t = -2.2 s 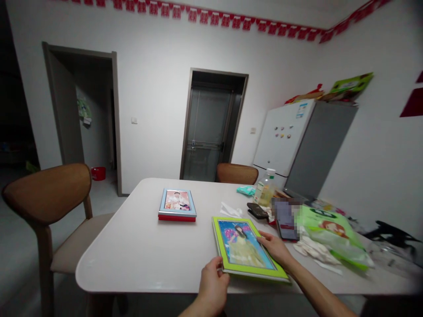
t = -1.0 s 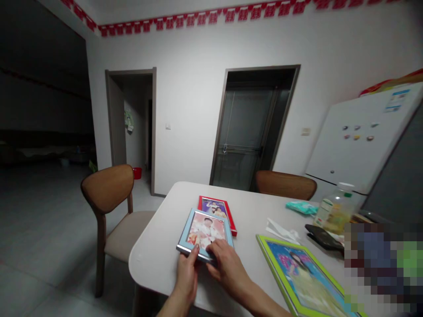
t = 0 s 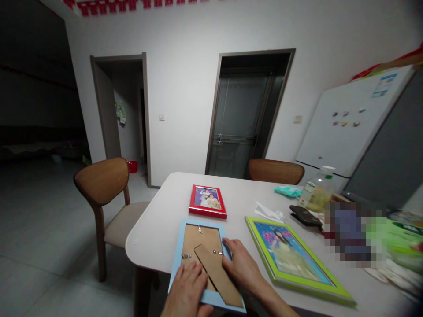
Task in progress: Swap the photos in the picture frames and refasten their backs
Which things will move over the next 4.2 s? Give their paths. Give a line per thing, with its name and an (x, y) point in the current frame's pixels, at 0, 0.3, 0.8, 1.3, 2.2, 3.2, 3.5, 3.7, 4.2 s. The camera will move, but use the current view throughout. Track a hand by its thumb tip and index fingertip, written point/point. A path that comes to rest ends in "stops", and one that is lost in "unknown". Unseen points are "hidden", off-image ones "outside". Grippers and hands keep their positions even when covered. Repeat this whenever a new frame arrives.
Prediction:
light blue picture frame: (206, 262) (205, 261) (201, 259) (203, 261) (203, 255) (211, 255) (209, 253) (217, 251) (218, 251)
brown backing board with stand: (206, 262) (204, 259) (201, 253) (202, 259) (202, 252) (181, 241) (163, 242) (163, 246) (158, 246)
pink photo with cream back: hidden hidden hidden hidden hidden (208, 239) (208, 250) (215, 250) (190, 222)
left hand: (207, 311)/(212, 277) (192, 304)/(196, 288) (191, 303)/(196, 287) (192, 303)/(195, 288) (192, 296)/(196, 283) (166, 242)/(162, 231) (149, 244)/(147, 234) (151, 244)/(149, 232) (190, 244)/(192, 223)
right hand: (227, 256)/(223, 239) (221, 248)/(217, 248) (189, 257)/(186, 255) (200, 236)/(199, 237) (206, 277)/(203, 277) (209, 244)/(206, 233) (230, 249)/(228, 232) (233, 241)/(229, 227) (230, 237)/(229, 222)

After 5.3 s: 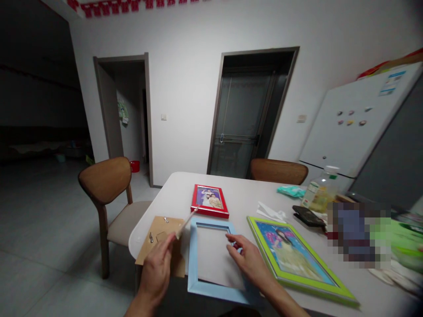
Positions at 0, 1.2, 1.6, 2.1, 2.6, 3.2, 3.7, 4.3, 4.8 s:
light blue picture frame: (217, 259) (216, 259) (215, 259) (212, 257) (215, 252) (211, 251) stops
brown backing board with stand: (162, 241) (162, 241) (162, 241) (162, 241) (162, 237) (210, 249) stops
pink photo with cream back: (186, 224) (215, 250) (215, 251) (211, 253) (214, 251) hidden hidden hidden hidden
left hand: (172, 247)/(177, 236) (205, 297)/(211, 271) (204, 298)/(210, 284) (188, 290)/(195, 269) (146, 259)/(151, 246) (200, 276)/(205, 274) (204, 291)/(206, 275) (204, 290)/(205, 266) (204, 292)/(205, 270)
right hand: (227, 246)/(223, 238) (229, 238)/(225, 228) (225, 239)/(223, 234) (218, 243)/(217, 240) (171, 261)/(165, 242) (230, 273)/(219, 261) (227, 257)/(220, 249) (227, 246)/(223, 248) (232, 250)/(225, 243)

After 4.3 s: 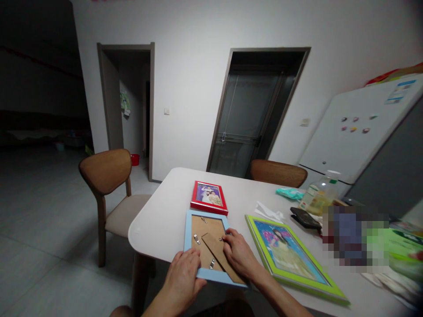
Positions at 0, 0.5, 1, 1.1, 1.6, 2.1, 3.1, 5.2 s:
light blue picture frame: (211, 247) (211, 245) (210, 246) (210, 246) (210, 246) (209, 246) (209, 246) (295, 242)
left hand: (202, 282)/(203, 259) (202, 284)/(204, 263) (201, 284)/(203, 266) (202, 283)/(203, 267) (201, 283)/(203, 267) (200, 284)/(202, 267) (198, 285)/(201, 260) (280, 270)/(277, 246)
right hand: (226, 242)/(221, 243) (231, 246)/(223, 238) (231, 248)/(225, 240) (231, 248)/(225, 241) (229, 245)/(223, 241) (217, 276)/(207, 273) (198, 248)/(190, 249) (317, 241)/(309, 233)

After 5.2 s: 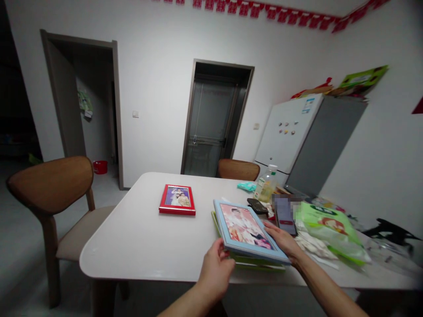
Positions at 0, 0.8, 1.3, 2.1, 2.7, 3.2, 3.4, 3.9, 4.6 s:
red picture frame: (178, 198) (177, 197) (173, 217) (170, 242) (171, 253) (171, 252) stops
brown backing board with stand: hidden hidden hidden (164, 240) (168, 250) stops
purple wedding photo with cream back: (178, 197) (177, 196) (175, 215) hidden hidden hidden hidden hidden hidden
left hand: (232, 259)/(230, 238) (179, 246)/(176, 235) (159, 232)/(158, 231) (179, 271)/(192, 248) (156, 294)/(164, 269) (152, 296)/(159, 278) (152, 296)/(160, 277) (153, 296)/(160, 276) (152, 294)/(161, 265)
right hand: (261, 226)/(257, 220) (187, 215)/(186, 207) (169, 235)/(167, 231) (195, 224)/(194, 215) (192, 238)/(187, 237) (185, 247)/(183, 238) (187, 241)/(183, 242) (174, 265)/(167, 259) (153, 240)/(153, 244)

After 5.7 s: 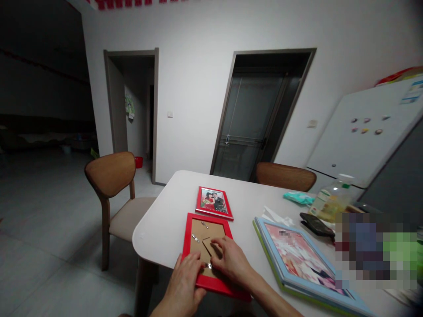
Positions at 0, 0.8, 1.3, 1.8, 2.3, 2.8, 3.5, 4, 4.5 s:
red picture frame: (213, 254) (215, 254) (217, 250) (220, 248) (226, 253) (226, 256) (230, 256) (230, 256) (227, 253)
brown backing board with stand: (209, 246) (170, 230) (165, 233) stops
purple wedding photo with cream back: hidden (211, 252) (217, 247) (217, 235) (194, 241) (196, 245) (196, 225) (237, 254) (226, 246)
left hand: (197, 293)/(205, 266) (156, 235)/(154, 223) (165, 247)/(166, 231) (231, 265)/(237, 241) (175, 251)/(176, 238) (187, 271)/(191, 247) (185, 231)/(187, 223) (213, 273)/(213, 250) (215, 282)/(223, 271)
right hand: (216, 257)/(212, 242) (205, 236)/(203, 227) (236, 246)/(235, 229) (235, 237)/(238, 222) (249, 250)/(248, 237) (248, 253)/(247, 243) (212, 236)/(205, 235) (246, 244)/(234, 235) (237, 239)/(234, 239)

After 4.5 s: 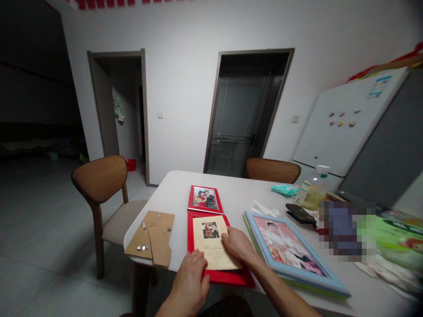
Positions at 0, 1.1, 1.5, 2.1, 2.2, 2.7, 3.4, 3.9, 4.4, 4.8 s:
red picture frame: (215, 248) (207, 246) (207, 246) (208, 245) (208, 244) (207, 246) stops
brown backing board with stand: (152, 237) (152, 232) (204, 241) (207, 243) stops
purple wedding photo with cream back: (214, 242) (205, 242) hidden hidden hidden hidden hidden hidden hidden hidden
left hand: (205, 277)/(212, 266) (137, 249)/(142, 241) (194, 256)/(202, 252) (200, 269)/(198, 254) (204, 277)/(199, 256) (203, 283)/(203, 265) (204, 281)/(202, 257) stops
right hand: (226, 234)/(224, 234) (202, 237)/(197, 229) (219, 257)/(216, 237) (222, 263)/(215, 246) (223, 264)/(216, 247) (212, 266)/(205, 261) (220, 242)/(219, 242) (226, 244)/(221, 246) (227, 244)/(222, 245) (198, 235)/(195, 240)

